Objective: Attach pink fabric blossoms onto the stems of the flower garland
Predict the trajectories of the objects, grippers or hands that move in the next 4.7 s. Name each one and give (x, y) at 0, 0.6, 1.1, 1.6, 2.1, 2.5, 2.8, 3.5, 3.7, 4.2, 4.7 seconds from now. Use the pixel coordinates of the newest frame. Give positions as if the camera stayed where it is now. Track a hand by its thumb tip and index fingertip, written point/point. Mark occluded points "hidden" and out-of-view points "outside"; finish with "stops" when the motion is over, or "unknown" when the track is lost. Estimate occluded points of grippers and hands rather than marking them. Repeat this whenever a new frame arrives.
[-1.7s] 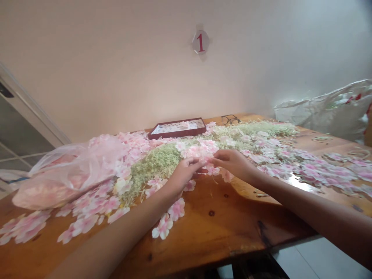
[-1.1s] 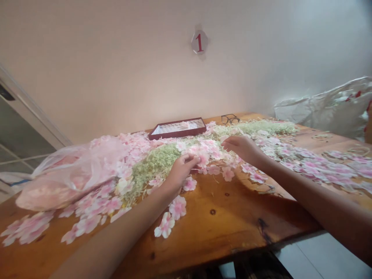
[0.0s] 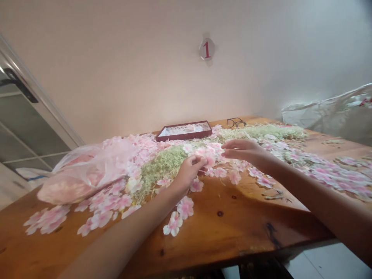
pink fabric blossom: (208, 160) (212, 158) (213, 159) (217, 162) (216, 162) (226, 148) (221, 153) hidden hidden hidden hidden
pink fabric blossom: (235, 177) (235, 177) (235, 177) (235, 177) (235, 177) (235, 177) (226, 173) (212, 157) (217, 159) stops
left hand: (209, 159)/(206, 164) (213, 160)/(211, 166) (215, 161)/(213, 166) (216, 164)/(214, 164) (214, 163)/(214, 164) (218, 182)/(226, 182) (221, 183)/(225, 183) (211, 161)/(210, 163) (215, 160)/(214, 163) (218, 163)/(215, 166) (218, 163)/(215, 166)
right hand: (227, 151)/(222, 149) (219, 162)/(217, 155) (219, 162)/(218, 157) (219, 162)/(218, 157) (215, 167)/(215, 165) (226, 148)/(227, 155) (222, 154)/(225, 158) (220, 160)/(223, 164) stops

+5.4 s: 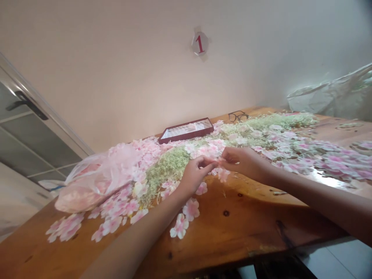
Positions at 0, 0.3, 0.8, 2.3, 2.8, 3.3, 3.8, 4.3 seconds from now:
pink fabric blossom: (220, 163) (221, 163) (221, 164) (211, 169) hidden hidden hidden hidden
left hand: (218, 164)/(216, 167) (219, 164)/(215, 168) (220, 166)/(216, 169) (203, 155)/(203, 157) (199, 154)/(200, 156) (196, 153)/(197, 154) (205, 156)/(206, 159) (210, 157)/(213, 160)
right hand: (221, 163)/(227, 165) (221, 163)/(223, 167) (221, 164)/(223, 168) (217, 164)/(213, 161) (220, 173)/(219, 173) (223, 171)/(221, 173) (218, 167)/(228, 177) (220, 168)/(221, 172)

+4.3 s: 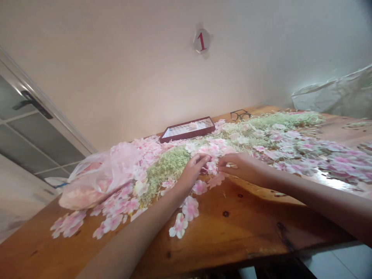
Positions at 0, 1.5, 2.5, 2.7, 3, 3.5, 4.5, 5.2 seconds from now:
left hand: (210, 157)/(214, 160) (198, 155)/(200, 156) (209, 159)/(207, 161) (202, 157)/(203, 159) (199, 156)/(199, 155) (196, 153)/(197, 153) (206, 157)/(205, 154) (214, 160)/(213, 157)
right hand: (221, 168)/(221, 172) (229, 151)/(234, 158) (222, 155)/(224, 159) (225, 152)/(227, 156) (226, 152)/(228, 153) (229, 151)/(227, 153) (227, 150)/(225, 149) (221, 155)/(221, 164)

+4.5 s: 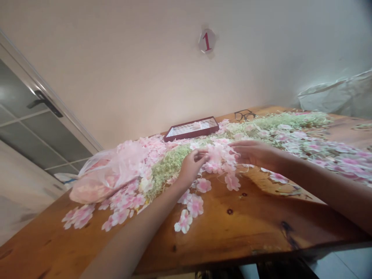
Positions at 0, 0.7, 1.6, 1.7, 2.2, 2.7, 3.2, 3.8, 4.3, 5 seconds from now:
left hand: (211, 156)/(209, 153) (219, 158)/(218, 156) (217, 159)/(214, 161) (217, 159)/(214, 162) (219, 160)/(216, 165) (220, 163)/(216, 167) (227, 171)/(224, 175) (221, 162)/(218, 166) (217, 158)/(216, 163) (221, 160)/(221, 161)
right hand: (232, 149)/(229, 148) (225, 153)/(225, 162) (243, 143)/(242, 145) (246, 146)/(245, 147) (242, 150)/(242, 153) (237, 147)/(237, 148) (234, 152)/(232, 153) (229, 158)/(229, 159) (228, 155)/(227, 156) (226, 158)/(225, 158)

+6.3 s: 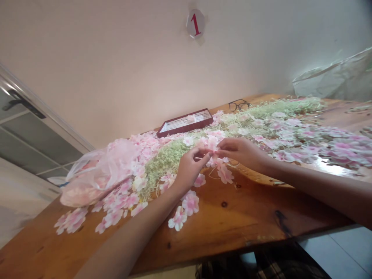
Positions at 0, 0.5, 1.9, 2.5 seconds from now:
right hand: (217, 154)/(218, 155) (214, 162)/(210, 149) (218, 151)/(222, 153) (219, 154)/(224, 158)

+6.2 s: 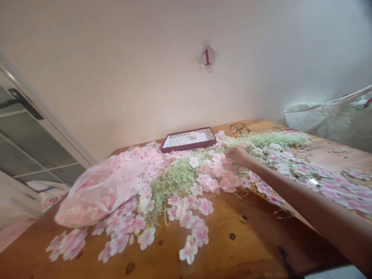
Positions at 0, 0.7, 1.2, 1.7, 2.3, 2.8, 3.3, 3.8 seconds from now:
right hand: (225, 153)/(226, 153) (228, 153)/(228, 156) (223, 169)/(223, 173) (232, 164)/(232, 166) (222, 185)/(218, 182) (223, 178)/(225, 183) (223, 178)/(225, 184) (230, 167)/(230, 172)

